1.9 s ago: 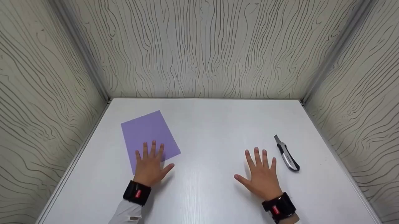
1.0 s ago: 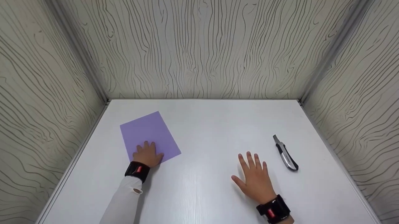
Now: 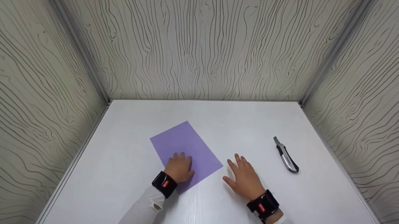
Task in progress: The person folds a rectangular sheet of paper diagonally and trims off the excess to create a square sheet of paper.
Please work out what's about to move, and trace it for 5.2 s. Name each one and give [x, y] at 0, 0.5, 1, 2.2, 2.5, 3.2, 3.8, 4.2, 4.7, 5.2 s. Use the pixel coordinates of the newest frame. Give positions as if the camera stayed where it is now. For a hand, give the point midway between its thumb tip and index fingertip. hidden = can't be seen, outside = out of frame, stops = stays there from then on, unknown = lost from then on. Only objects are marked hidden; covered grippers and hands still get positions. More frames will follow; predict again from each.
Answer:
purple sheet of paper: [186, 152] [197, 160] [200, 163] [200, 162] [199, 161] [198, 157] stops
left hand: [197, 173] [209, 180] [208, 178] [205, 178] [203, 184] [194, 178] [193, 174] [194, 173] [196, 169] [203, 166]
right hand: [230, 174] [220, 182] [223, 185] [223, 187] [222, 183] [228, 178] [237, 168] stops

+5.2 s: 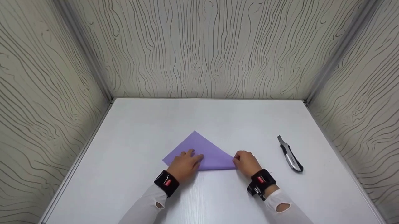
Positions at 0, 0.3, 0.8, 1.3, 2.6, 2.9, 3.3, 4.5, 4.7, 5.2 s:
right hand: [239, 166] [239, 166] [239, 165] [241, 166] [236, 161] [225, 162] [218, 168] [225, 170] stops

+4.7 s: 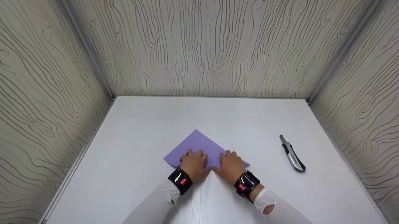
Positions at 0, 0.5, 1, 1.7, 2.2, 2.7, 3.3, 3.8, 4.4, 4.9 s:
left hand: [213, 168] [209, 167] [206, 167] [198, 178] [203, 183] [200, 185] [200, 189] [203, 184] [212, 165] [214, 164]

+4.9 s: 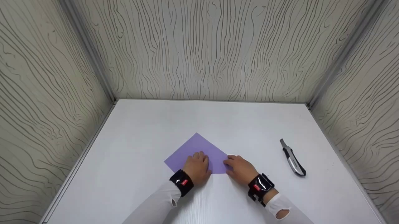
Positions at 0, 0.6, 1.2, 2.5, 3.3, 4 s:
purple sheet of paper: [203, 151] [203, 151] [203, 151] [204, 151] [203, 155] [208, 156]
left hand: [214, 167] [214, 168] [214, 168] [215, 168] [206, 172] [209, 166]
right hand: [230, 172] [234, 180] [237, 182] [243, 184] [242, 184] [241, 189]

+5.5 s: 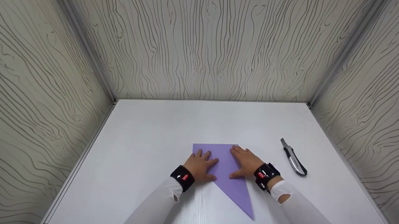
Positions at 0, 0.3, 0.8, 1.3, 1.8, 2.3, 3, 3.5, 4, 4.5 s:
purple sheet of paper: [224, 167] [225, 166] [224, 167] [223, 158] [223, 151] [223, 150] [225, 156] [226, 159] [229, 165] [227, 167]
left hand: [222, 174] [219, 174] [211, 164] [199, 148] [206, 149] [204, 148] [202, 155] [202, 154] [197, 155] [204, 156]
right hand: [235, 168] [234, 167] [235, 162] [238, 152] [245, 142] [241, 148] [241, 151] [242, 150] [244, 155] [240, 159]

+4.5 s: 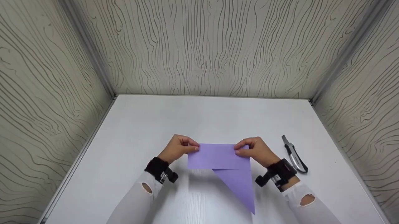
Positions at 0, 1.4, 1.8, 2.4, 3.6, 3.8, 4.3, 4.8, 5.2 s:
purple sheet of paper: [227, 164] [227, 162] [225, 162] [225, 163] [226, 165] [226, 165] [226, 163] [226, 159] [224, 156]
left hand: [204, 153] [219, 153] [220, 151] [220, 152] [218, 154] [217, 154] [211, 154] [207, 153] [204, 150]
right hand: [240, 156] [235, 152] [228, 152] [226, 153] [233, 157] [233, 157] [239, 155] [241, 154] [242, 152]

